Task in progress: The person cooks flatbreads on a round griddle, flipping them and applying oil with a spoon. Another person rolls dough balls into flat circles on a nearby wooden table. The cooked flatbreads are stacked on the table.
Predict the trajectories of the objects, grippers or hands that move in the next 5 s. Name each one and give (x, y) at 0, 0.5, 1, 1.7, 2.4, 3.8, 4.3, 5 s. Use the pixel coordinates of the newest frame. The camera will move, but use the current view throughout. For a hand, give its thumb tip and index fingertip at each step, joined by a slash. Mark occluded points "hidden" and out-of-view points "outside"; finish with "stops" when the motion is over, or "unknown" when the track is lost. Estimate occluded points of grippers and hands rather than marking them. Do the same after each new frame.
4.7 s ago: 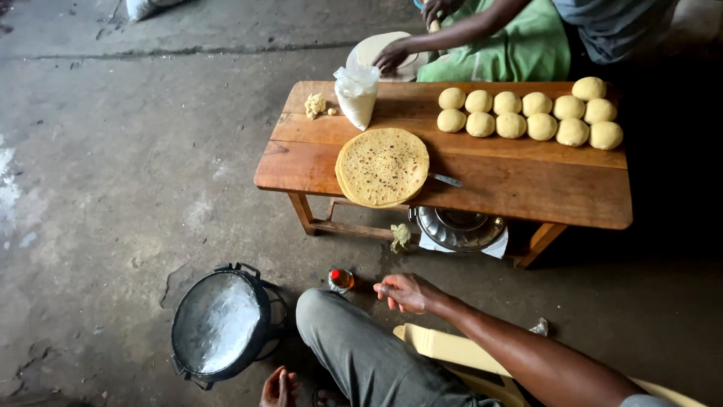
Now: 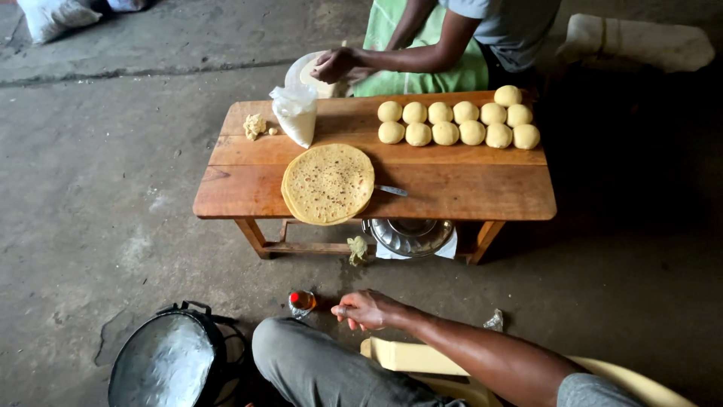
right hand: (332, 310)/(343, 322) (338, 311)/(343, 323) (337, 311)/(348, 325) (334, 311)/(343, 323) (330, 312)/(332, 318) (371, 304)/(356, 301) unknown

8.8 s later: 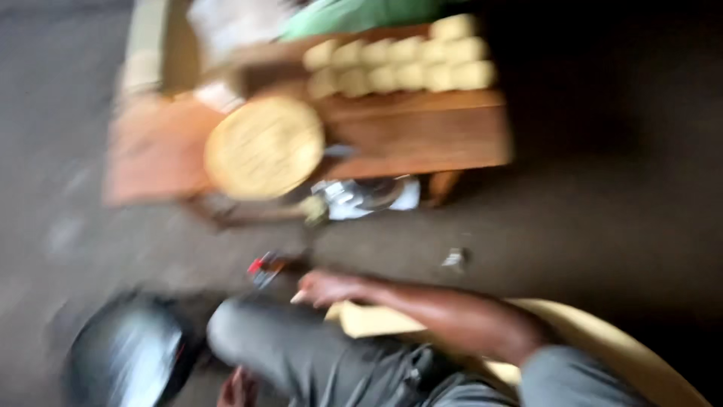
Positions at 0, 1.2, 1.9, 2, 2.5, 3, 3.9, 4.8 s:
raw rolled dough circle: hidden (231, 133) (209, 211) (201, 241) (159, 327) (162, 315) (170, 320) (134, 322)
metal spoon: (337, 150) (337, 150) (337, 150) (337, 150) (337, 150) (337, 150) (337, 150) (353, 125)
right hand: (293, 304)/(297, 306) (247, 99)/(255, 80) (229, 261)/(218, 253) (257, 265)/(245, 260) (342, 277)/(341, 278) (356, 265)/(359, 269) (348, 276)/(351, 281) (379, 140)/(380, 143)

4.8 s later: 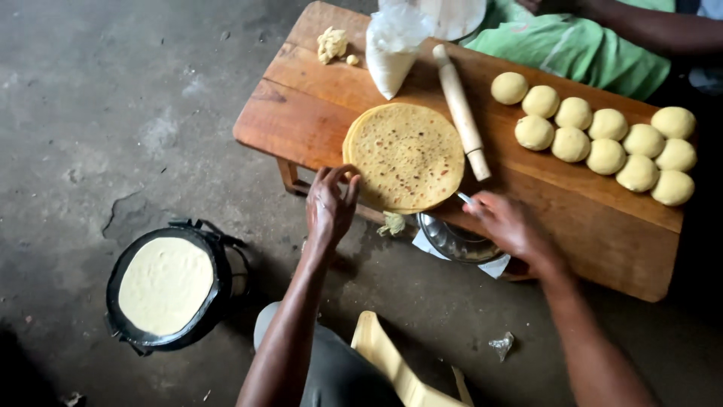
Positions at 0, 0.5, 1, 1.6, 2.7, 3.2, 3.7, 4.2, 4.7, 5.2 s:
stack of cooked flatbreads: (403, 157) (389, 158) (390, 160) (390, 158) (416, 155) (234, 216) (178, 266) (176, 262) (162, 270) (160, 280)
metal spoon: (465, 199) (466, 149) (462, 133) (475, 129) (454, 119) (207, 174) (151, 234) (152, 228) (181, 220) (159, 216)
left hand: (357, 177)/(354, 170) (361, 174)/(350, 163) (348, 175)/(344, 167) (352, 188)/(333, 178) (345, 158)/(346, 167) (214, 244)/(211, 235) (156, 286)/(152, 284) (157, 289)/(148, 286) (195, 255)/(178, 236) (191, 246)/(162, 236)
right hand: (474, 209)/(471, 208) (469, 184)/(463, 182) (472, 163)/(469, 162) (461, 158)/(462, 153) (456, 144)/(462, 125) (251, 195)/(263, 190) (183, 234)/(194, 226) (193, 229)/(202, 223) (226, 214)/(224, 208) (196, 214)/(201, 209)

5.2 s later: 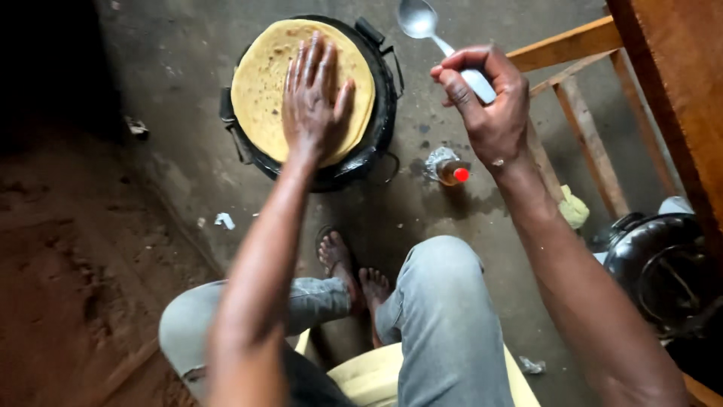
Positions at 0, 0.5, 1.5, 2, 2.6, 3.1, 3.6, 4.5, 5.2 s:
stack of cooked flatbreads: (303, 93) (322, 93) (311, 90) (326, 93) (326, 92) (338, 95) (345, 94) (341, 97) (325, 104)
metal spoon: (442, 46) (406, 61) (523, 180) hidden hidden hidden hidden hidden hidden
oil bottle with red cap: (453, 173) (453, 173) (453, 173) (476, 165) (497, 112) (454, 95) (451, 87) (472, 167) (462, 185)
left hand: (358, 75)/(336, 36) (348, 86)/(327, 63) (328, 80)/(318, 76) (344, 92)/(336, 82) (352, 88)/(350, 72) (367, 83)/(355, 70) (401, 78)/(373, 57) (379, 87)/(360, 50) (360, 85)/(337, 52)
right hand: (443, 62)/(446, 56) (434, 61)/(416, 64) (570, 134)/(541, 146) (462, 176)/(479, 151) (484, 133)/(502, 117) (462, 115)/(491, 88) (440, 115)/(474, 85) (459, 175)/(477, 158) (473, 202)/(483, 172)

